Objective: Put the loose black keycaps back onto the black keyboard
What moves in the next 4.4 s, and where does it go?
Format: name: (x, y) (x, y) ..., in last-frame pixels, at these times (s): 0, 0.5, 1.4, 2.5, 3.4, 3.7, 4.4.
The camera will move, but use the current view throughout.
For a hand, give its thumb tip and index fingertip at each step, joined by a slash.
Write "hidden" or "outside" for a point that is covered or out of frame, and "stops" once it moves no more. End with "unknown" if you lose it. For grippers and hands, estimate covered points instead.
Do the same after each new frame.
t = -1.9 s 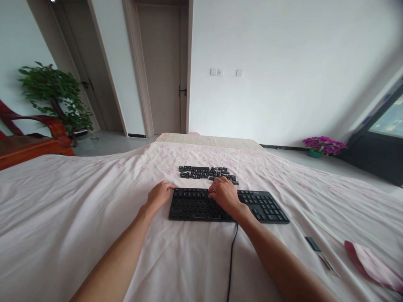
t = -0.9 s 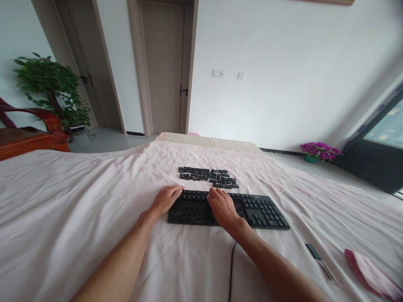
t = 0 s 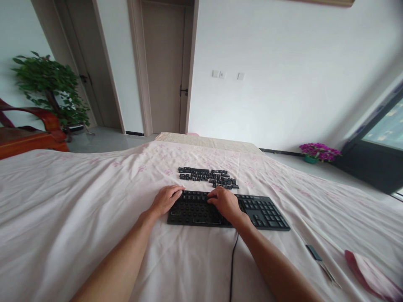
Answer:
black keycap: (214, 185) (214, 185) (214, 185) (216, 187) (203, 184) (198, 189) (199, 190)
left hand: (181, 192)/(186, 190) (181, 192)/(185, 190) (180, 191)/(185, 189) (180, 191)/(185, 189) (186, 186)/(189, 184) (197, 188)/(196, 186) (197, 190)/(194, 189)
right hand: (210, 199)/(209, 197) (210, 199)/(209, 201) (219, 183)/(216, 184) (218, 180)/(218, 184) (206, 183)/(205, 185) (199, 189)/(199, 189) (200, 191)/(201, 189)

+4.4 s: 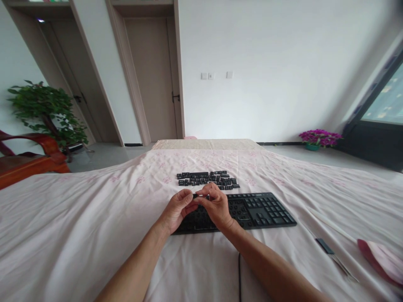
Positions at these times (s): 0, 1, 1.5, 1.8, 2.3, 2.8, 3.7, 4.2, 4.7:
black keycap: (195, 195) (194, 197) (193, 199) (194, 200) (217, 200) (213, 202) stops
left hand: (193, 196)/(191, 195) (193, 194)/(191, 193) (191, 196)/(192, 190) (192, 196)/(193, 190) (169, 190)/(173, 190) (171, 193)/(175, 193) stops
right hand: (196, 197)/(197, 194) (198, 199)/(197, 199) (194, 202)/(192, 196) (196, 201)/(190, 196) (218, 198)/(215, 196) (214, 202)/(212, 203) (216, 204)/(215, 208) (215, 202)/(216, 206) (215, 201)/(215, 206)

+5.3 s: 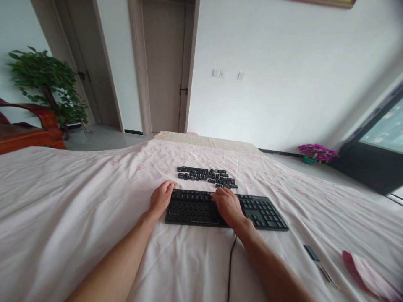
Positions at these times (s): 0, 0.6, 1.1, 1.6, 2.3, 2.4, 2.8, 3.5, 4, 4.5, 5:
right hand: (213, 199)/(213, 202) (213, 200)/(213, 204) (213, 200)/(212, 203) (213, 200)/(212, 201) (213, 200)/(212, 202) (213, 200)/(212, 203) (213, 199)/(212, 201) (214, 201)/(212, 205) (219, 204)/(212, 202) (220, 183)/(219, 185) (219, 184)/(218, 186)

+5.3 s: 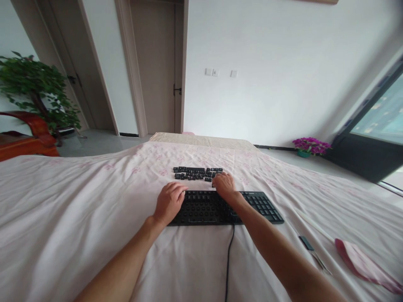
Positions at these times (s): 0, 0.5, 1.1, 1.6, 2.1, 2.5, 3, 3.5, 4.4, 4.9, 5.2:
black keycap: (213, 185) (215, 184) (216, 198) (215, 199) (217, 196) (215, 196) (216, 197) (214, 197) hidden hidden hidden
left hand: (184, 193)/(190, 190) (211, 208)/(212, 198) (176, 185)/(179, 178) (166, 187)/(168, 182) (165, 187)/(169, 183) stops
right hand: (216, 182)/(215, 185) (215, 183)/(214, 185) (217, 198)/(215, 199) (217, 201)/(213, 199) (219, 196)/(216, 197) (218, 196)/(214, 196) (219, 198)/(214, 196) (216, 197)/(213, 196) (219, 203)/(212, 200) (224, 188)/(219, 188) (220, 182)/(219, 183)

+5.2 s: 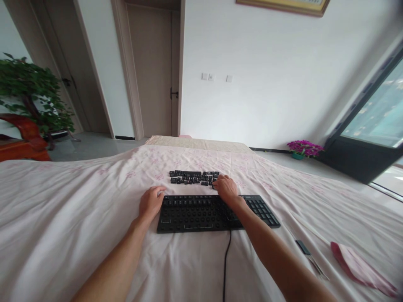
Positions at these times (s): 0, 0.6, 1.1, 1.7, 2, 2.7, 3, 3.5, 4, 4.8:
black keycap: (215, 186) (212, 186) (212, 187) (215, 202) stops
right hand: (216, 185)/(215, 187) (214, 184)/(213, 187) (216, 184)/(213, 186) (215, 200)/(212, 199) (215, 202)/(212, 201) (214, 203)/(213, 204) (214, 202)/(214, 206) (223, 211)/(211, 202) (219, 204)/(212, 202) (216, 201)/(214, 201)

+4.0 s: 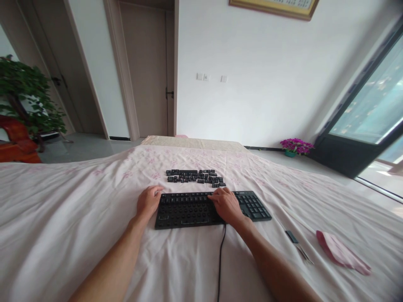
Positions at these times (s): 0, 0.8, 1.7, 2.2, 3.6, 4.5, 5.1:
black keycap: (214, 185) (214, 185) (214, 185) (214, 185) (213, 185) (211, 184) (214, 197)
right hand: (214, 200)/(208, 198) (212, 197)/(209, 198) (211, 198)/(208, 199) (211, 199)/(211, 204) (215, 183)/(213, 185) (213, 184)/(210, 183) (216, 198)/(212, 198)

